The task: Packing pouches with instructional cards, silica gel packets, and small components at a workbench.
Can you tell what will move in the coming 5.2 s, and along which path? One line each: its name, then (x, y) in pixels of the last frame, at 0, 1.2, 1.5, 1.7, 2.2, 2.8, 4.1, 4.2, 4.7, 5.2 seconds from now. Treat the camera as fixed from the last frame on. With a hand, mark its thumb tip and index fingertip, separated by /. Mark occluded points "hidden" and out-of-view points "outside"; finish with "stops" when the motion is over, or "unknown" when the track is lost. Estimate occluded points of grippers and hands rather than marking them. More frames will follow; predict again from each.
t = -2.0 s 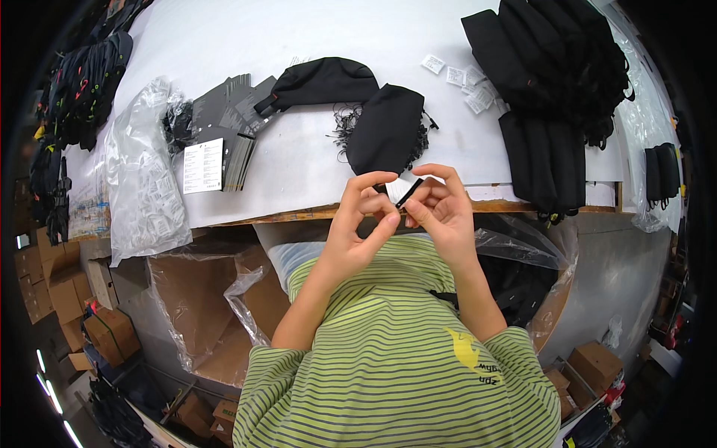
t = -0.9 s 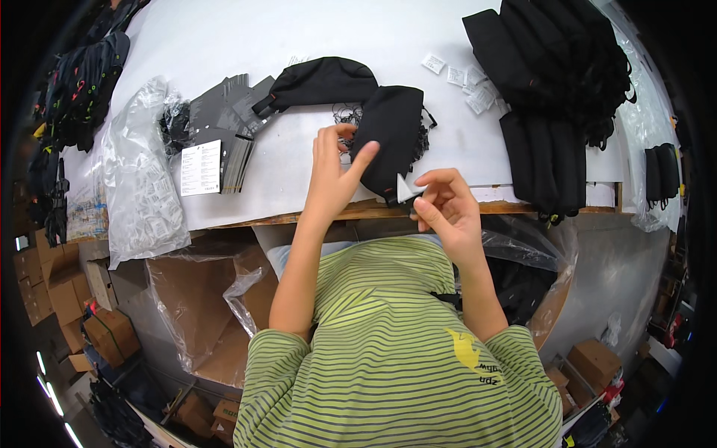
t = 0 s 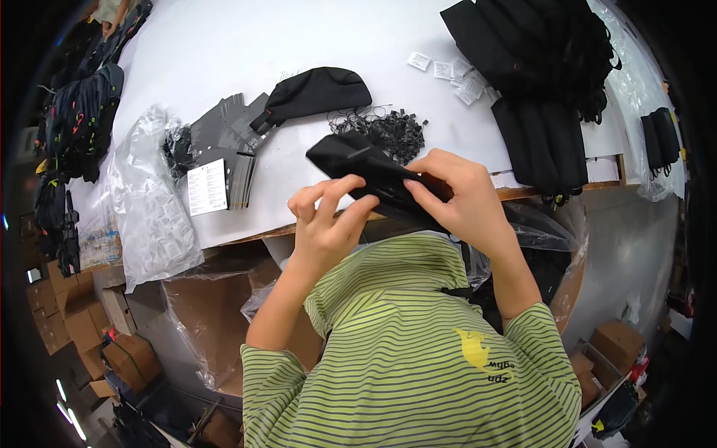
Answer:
black zip pouch: (375, 177) (377, 200) (379, 217) (377, 220) (373, 225) (370, 231) (336, 242) (342, 248) (355, 249) (379, 245)
gray hang tag with white label: hidden hidden hidden hidden hidden hidden (425, 145) (411, 147) (414, 145) hidden
left hand: (362, 205)/(371, 203) (355, 219)/(374, 204) (354, 234)/(370, 222) (359, 241)/(373, 232) (356, 233)/(367, 232) (347, 250)/(362, 234) (311, 266)/(318, 250) (314, 272)/(325, 256) (327, 272)/(335, 257) (361, 271)/(360, 260)
right hand: (413, 186)/(414, 176) (400, 210)/(402, 196) (401, 234)/(395, 221) (396, 235)/(391, 225) (395, 237)/(393, 228) (397, 258)/(385, 231) (431, 143)/(414, 156) (421, 141)/(408, 159) (418, 146)/(414, 165) (389, 268)/(397, 251)

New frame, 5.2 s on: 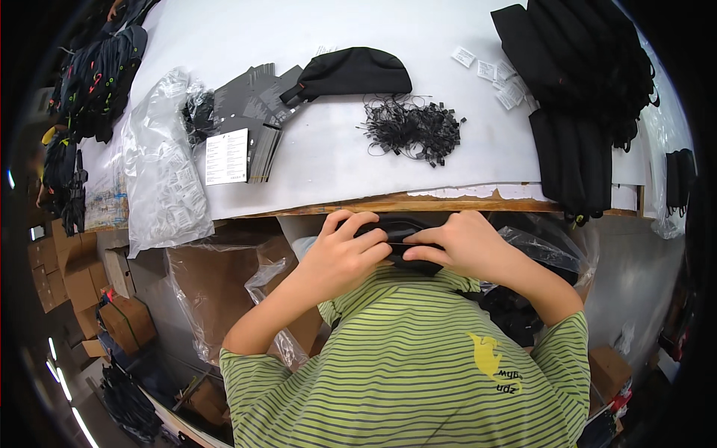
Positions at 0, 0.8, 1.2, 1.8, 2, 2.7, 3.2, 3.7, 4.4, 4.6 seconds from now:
black zip pouch: (401, 237) (462, 237) (533, 176) (385, 119) (399, 131) (453, 196) (436, 179) (403, 178) (435, 178) (454, 190)
white silica gel packet: (463, 56) (461, 62) (477, 107) hidden hidden hidden hidden hidden hidden hidden
left hand: (379, 262)/(381, 251) (452, 61)/(460, 55) (473, 153)/(481, 134) (377, 133)/(366, 112) (381, 141)/(370, 115) (427, 200)/(428, 166) (403, 171)/(416, 154) (364, 149)/(390, 150) (379, 166)/(396, 153) (383, 184)/(340, 130)
right hand: (409, 263)/(419, 246) (466, 262)/(478, 250) (499, 203)/(509, 193) (453, 165)/(457, 165) (489, 159)/(484, 191) (468, 150)/(477, 142) (447, 196)/(452, 182) (428, 260)/(429, 249) (438, 219)/(423, 188) (462, 211)/(458, 172)

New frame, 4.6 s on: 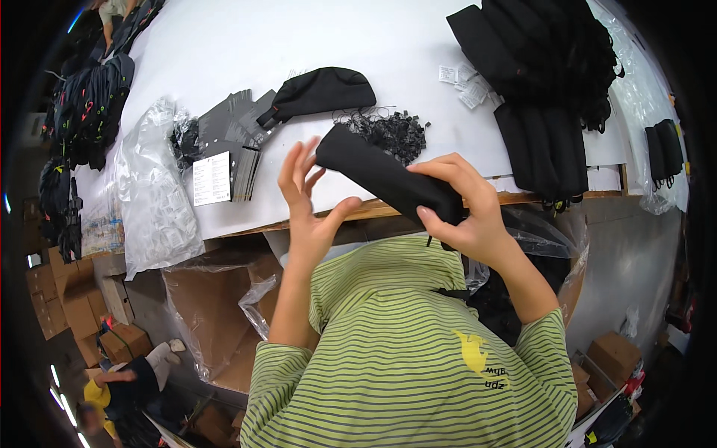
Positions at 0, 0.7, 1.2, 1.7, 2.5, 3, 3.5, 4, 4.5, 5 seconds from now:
black zip pouch: (387, 177) (417, 208) (605, 145) (583, 161) (586, 150) stops
gray hang tag with white label: (212, 178) (212, 178) (215, 174) (211, 176) (311, 182) (320, 179) (333, 187) (344, 202) (342, 198) (363, 222)
thin black tag string: hidden hidden hidden hidden (396, 105) (383, 83) (348, 137) (342, 164) (342, 167) (351, 172)
left hand: (350, 190)/(307, 145) (356, 202)/(360, 182) (226, 174)/(209, 161) (223, 178)/(217, 170) (325, 202)/(328, 190) (327, 188)/(321, 173) (326, 175)/(321, 159) (345, 188)/(340, 167) (339, 187)/(335, 167) (334, 164)/(334, 162)
right hand: (427, 207)/(416, 169) (469, 224)/(452, 200) (605, 186)/(612, 171) (588, 180)/(598, 168) (399, 106)/(402, 102) (398, 49)/(402, 53) (362, 140)/(345, 113) (350, 180)/(330, 152) (348, 178)/(344, 167) (360, 185)/(364, 196)

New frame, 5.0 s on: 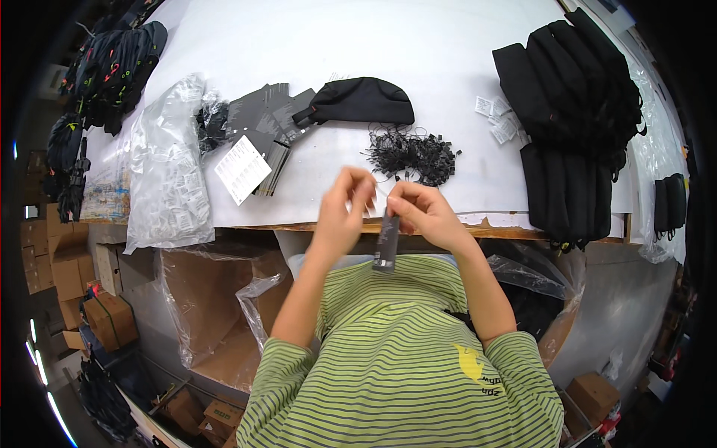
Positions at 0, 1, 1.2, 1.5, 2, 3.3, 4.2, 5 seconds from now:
black zip pouch: (361, 101) (382, 171) (380, 174) (376, 168) (378, 169) (387, 178) (378, 215) (376, 223)
gray hang tag with white label: (387, 241) (387, 250) (408, 230) (395, 254) (393, 215) (428, 265) hidden hidden
thin black tag string: (381, 190) (386, 212) (387, 216) (388, 223) (409, 232) (420, 239) hidden hidden
left hand: (364, 179)/(364, 178) (382, 233)/(382, 223) (375, 238)/(376, 230) (358, 221)/(357, 220) (393, 239)/(391, 233) (424, 275)/(421, 268) (358, 222)/(364, 218) (367, 236)/(378, 225)
right hand: (389, 205)/(390, 216) (392, 240)/(391, 233) (391, 247)/(391, 239) (404, 239)/(406, 223) (428, 230)/(425, 217) (422, 189)/(416, 193) (402, 221)/(406, 212) (397, 225)/(401, 218)

